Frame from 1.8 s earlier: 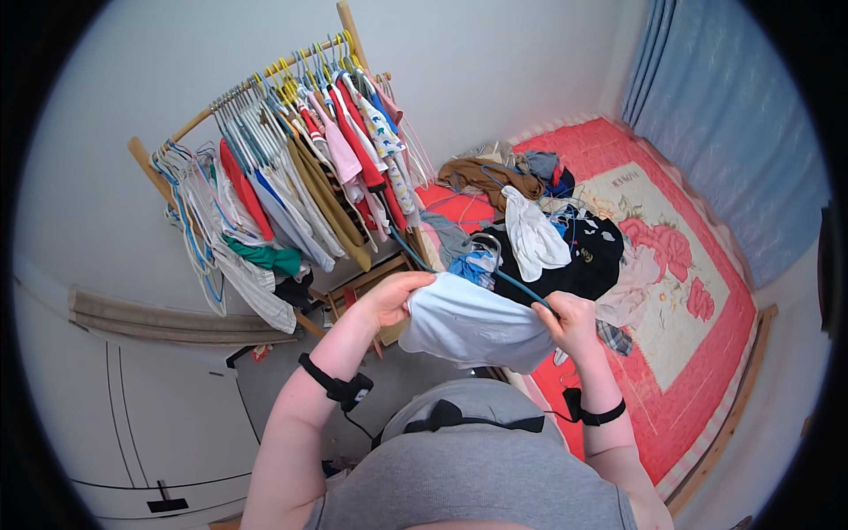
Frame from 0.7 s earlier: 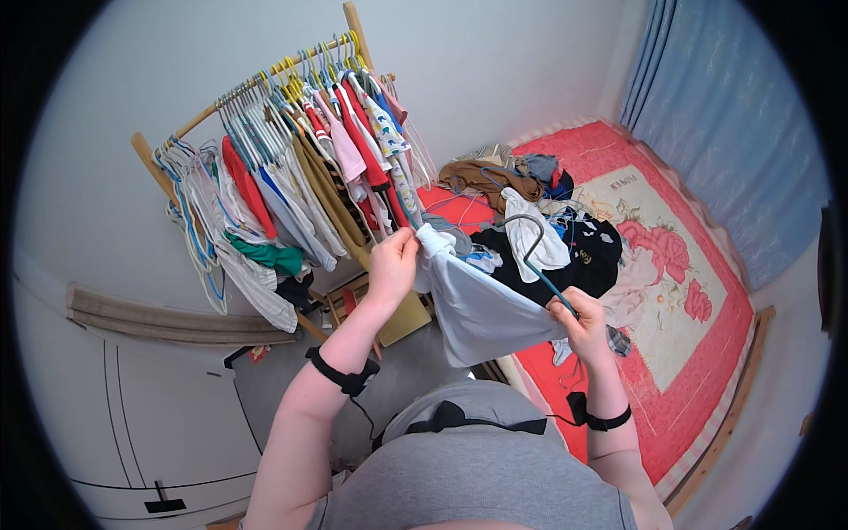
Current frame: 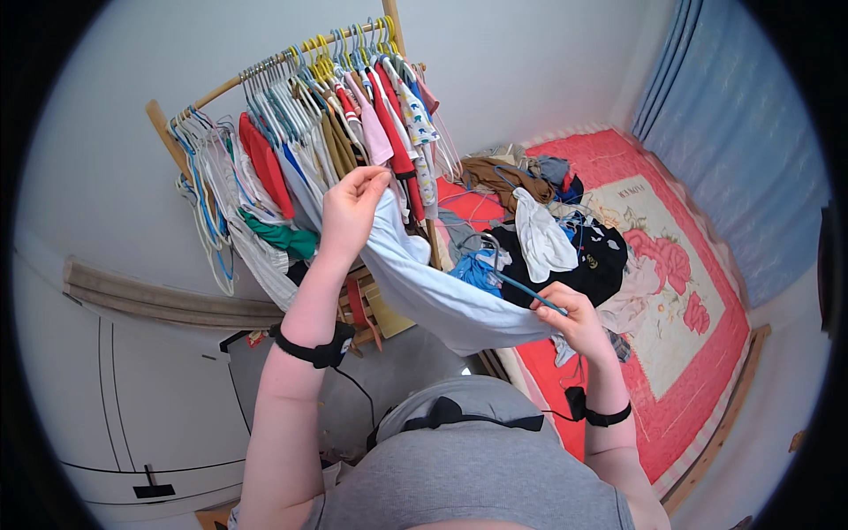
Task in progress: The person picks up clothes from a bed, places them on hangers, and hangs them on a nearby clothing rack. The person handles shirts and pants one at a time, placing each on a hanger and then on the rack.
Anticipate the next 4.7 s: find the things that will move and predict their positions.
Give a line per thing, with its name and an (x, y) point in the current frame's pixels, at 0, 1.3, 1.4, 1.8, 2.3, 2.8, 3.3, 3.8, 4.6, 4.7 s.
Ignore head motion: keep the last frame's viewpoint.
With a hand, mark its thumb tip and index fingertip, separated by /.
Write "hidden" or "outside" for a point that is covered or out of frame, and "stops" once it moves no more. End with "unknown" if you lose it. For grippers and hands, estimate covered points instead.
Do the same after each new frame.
light blue shirt: (444, 298) (421, 301) (416, 303) (379, 300) (327, 270) (310, 245) (302, 248) (302, 242) (258, 206) (253, 192)
teal open-ended hanger: (490, 270) (452, 260) (444, 261) (380, 242) (315, 203) (298, 171) (274, 172) (281, 172) (230, 136) (233, 119)
bunch of white and green clothes on hangers: (254, 228) (254, 228) (254, 228) (237, 203) (242, 201) (246, 197) (238, 202) (245, 202) (240, 196) (239, 193)
left hand: (383, 181)/(386, 176) (312, 215)/(308, 198) (313, 228)/(306, 210) (271, 207)/(248, 190) (244, 190)/(218, 167) (263, 175)/(248, 171) (239, 187)/(211, 170) (235, 167)/(193, 163) (262, 227)/(263, 208) (261, 230)/(263, 210)
right hand: (541, 310)/(539, 311) (510, 304)/(504, 313) (502, 300)/(500, 315) (460, 284)/(460, 302) (390, 242)/(404, 264) (367, 215)/(372, 236) (336, 215)/(337, 228) (339, 213)/(343, 230) (266, 153)/(263, 165) (259, 133)/(257, 146)

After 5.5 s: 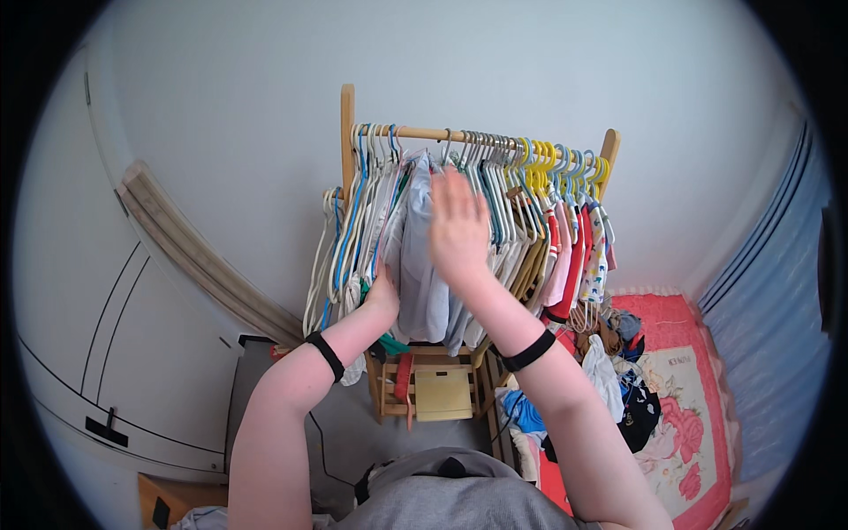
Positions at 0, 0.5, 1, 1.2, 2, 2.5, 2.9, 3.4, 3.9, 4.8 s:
light blue shirt: (420, 252) (439, 242) (441, 247) (444, 286) stops
teal open-ended hanger: (444, 162) (446, 191) (449, 190) (449, 190) hidden hidden hidden hidden hidden hidden
teal open-ended hanger: hidden hidden hidden hidden (591, 519) (591, 519) (591, 519) (591, 519) (577, 519) (652, 491)
teal open-ended hanger: hidden hidden hidden hidden (578, 520) (578, 520) (578, 520) (578, 520) (559, 522) (614, 488)
bunch of white and green clothes on hangers: (376, 241) (371, 247) (385, 243) (402, 317) stops
left hand: (388, 297)/(393, 279) (380, 311)/(380, 296) (426, 317)/(423, 303) (433, 343)/(433, 327) (507, 448)/(509, 438) (536, 474)/(537, 465) (546, 472)/(546, 465) (559, 469)/(561, 466) (565, 494)/(563, 489) (634, 488)/(624, 497)
right hand: (431, 218)/(438, 196) (460, 279)/(460, 257) (419, 335)/(418, 322) (439, 375)/(433, 364) (545, 513)/(553, 502) outside/(550, 528) (550, 529)/outside (563, 518)/(565, 520) (556, 516)/(557, 519) (633, 509)/(635, 509)

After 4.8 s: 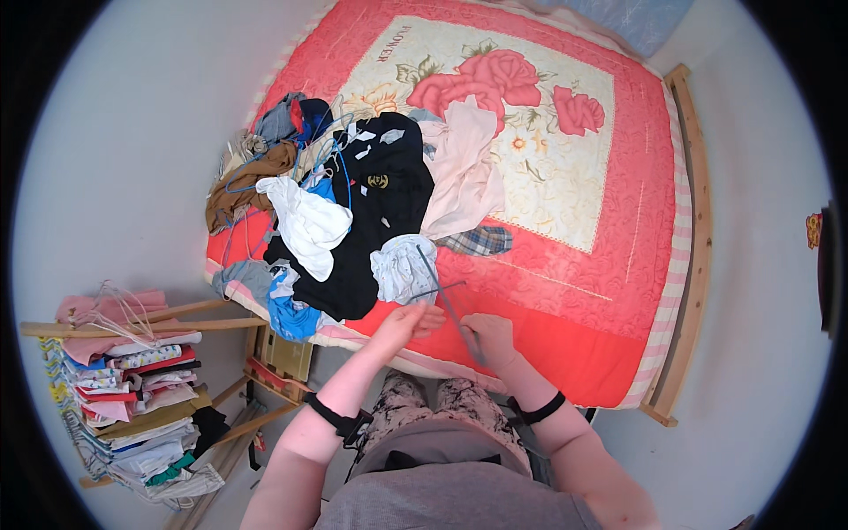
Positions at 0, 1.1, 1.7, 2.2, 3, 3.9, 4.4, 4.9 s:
white shirt with blue sleeves: (309, 223) (309, 223) (303, 214) (239, 275) (260, 338) (225, 385) (216, 399) (236, 436)
teal open-ended hanger: (444, 298) (359, 265) (346, 218) (331, 197) (268, 290) (205, 341) (181, 348) (158, 400)
teal open-ended hanger: (431, 291) (385, 314) stops
left hand: (425, 303)/(439, 309) (347, 269)/(350, 266) (330, 256)/(335, 255) (202, 288)/(224, 279) (175, 344)/(172, 322) (193, 388)/(195, 374) (164, 418)/(156, 405) (223, 432)/(215, 409)
right hand: (459, 327)/(462, 322) (400, 298)/(391, 286) (381, 295)/(383, 278) (351, 264)/(354, 217) (308, 306)/(306, 310) (253, 394)/(257, 379) (229, 385)/(230, 370) (203, 427)/(198, 404)

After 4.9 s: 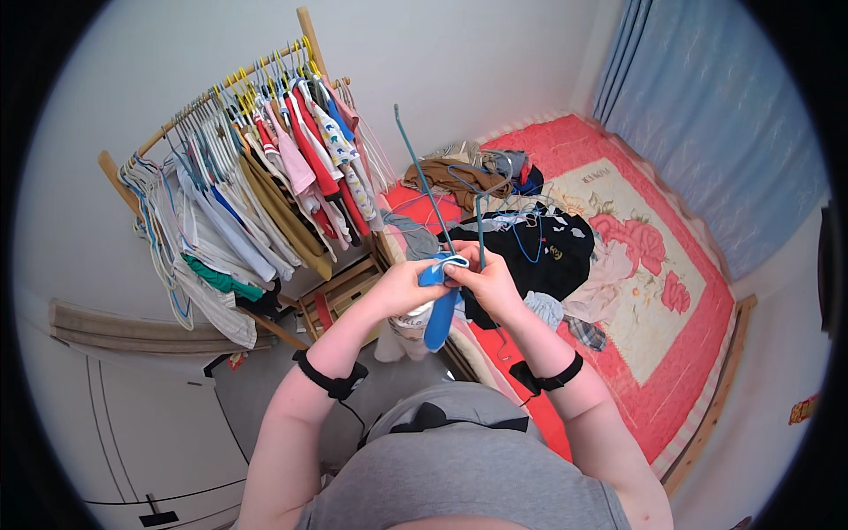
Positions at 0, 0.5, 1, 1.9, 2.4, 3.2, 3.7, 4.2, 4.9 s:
white shirt with blue sleeves: (424, 307) (427, 298) (426, 275) (423, 300) (432, 289) (442, 295) (409, 296) (395, 311) (388, 326)
teal open-ended hanger: (444, 212) (477, 272) (479, 261) (438, 250) (434, 236) (470, 229) (463, 233) (448, 255) (458, 257)
left hand: (446, 289)/(446, 271) (437, 258)/(444, 255) (391, 204)/(363, 173) (421, 264)/(420, 260) (376, 250)/(363, 240) (377, 243)/(366, 248) (340, 256)/(365, 257) (324, 271)/(316, 282) (320, 285)/(347, 281)
right hand: (450, 267)/(452, 252) (487, 288)/(481, 291) (497, 286)/(483, 295) (464, 280)/(467, 285) (471, 272)/(483, 286) (502, 257)/(523, 274) (498, 252)/(515, 270) (474, 283)/(491, 299) (486, 282)/(492, 288)

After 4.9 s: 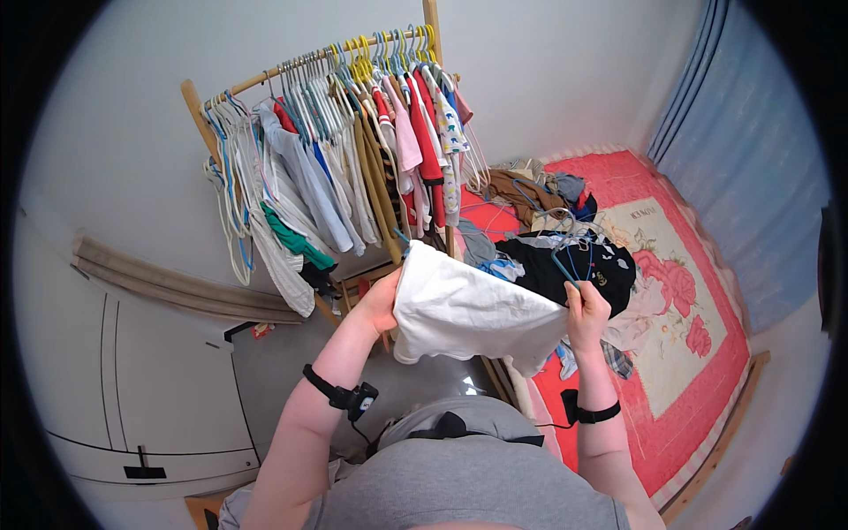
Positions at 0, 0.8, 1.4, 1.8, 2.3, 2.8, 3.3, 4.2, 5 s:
light blue shirt: (311, 185) (311, 185) (311, 185) (311, 185) (311, 185) (311, 185) (318, 174) (324, 175) (316, 133)
white shirt with blue sleeves: (470, 311) (549, 337) (541, 368) (495, 388) (261, 286) (140, 231) (111, 190) (237, 194) (287, 173)
teal open-ended hanger: (546, 258) (570, 277) (537, 279) (509, 289) (392, 263) (291, 225) (254, 203) (260, 150) (289, 102)
left hand: (411, 261)/(436, 263) (422, 241)/(424, 242) (376, 247)/(364, 231) (337, 251)/(323, 234) (403, 275)/(402, 256) (299, 254)/(312, 244) (262, 231)/(276, 217) (262, 164)/(268, 158) (287, 101)/(293, 103)
right hand: (568, 284)/(571, 291) (572, 308)/(570, 312) (565, 317)/(560, 329) (537, 314)/(536, 331) (419, 309)/(411, 306) (347, 186)/(323, 174) (321, 158)/(324, 155) (319, 149)/(322, 145) (345, 169)/(336, 155)

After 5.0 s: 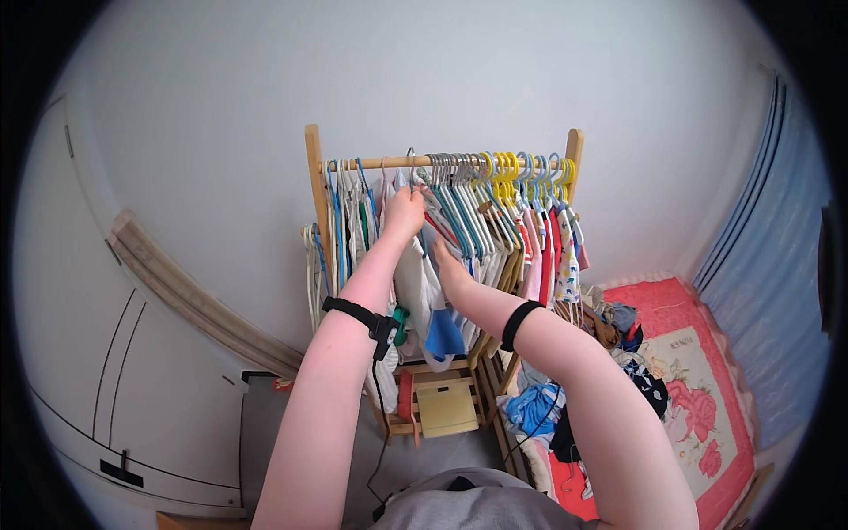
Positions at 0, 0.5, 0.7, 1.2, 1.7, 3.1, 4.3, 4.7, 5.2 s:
light blue shirt: (439, 238) (433, 254) (433, 254) (440, 225) (435, 270) (435, 270) hidden hidden hidden
white shirt with blue sleeves: (427, 291) (421, 282) (417, 269) (427, 256) (425, 303) stops
teal open-ended hanger: (413, 192) (424, 212) (424, 212) (434, 212) (427, 219) hidden hidden hidden hidden
teal open-ended hanger: hidden hidden hidden hidden hidden (576, 470) (614, 462) (613, 438) (608, 450)
bunch of white and green clothes on hangers: (367, 245) (367, 245) (379, 280) (370, 269) (382, 346) stops
left hand: (415, 192)/(417, 195) (414, 221)/(409, 219) (395, 259)/(392, 254) (376, 280)/(372, 281) (431, 352)/(431, 339) (546, 456)/(547, 451) (595, 464)/(587, 471) (607, 455)/(607, 456) (580, 458)/(577, 457)
right hand: (455, 284)/(447, 264) (432, 352)/(439, 350) (418, 303)/(412, 289) (447, 285)/(443, 269) (450, 373)/(445, 361) (564, 472)/(568, 471) (608, 475)/(611, 474) (601, 458)/(608, 450) (607, 459)/(604, 458)

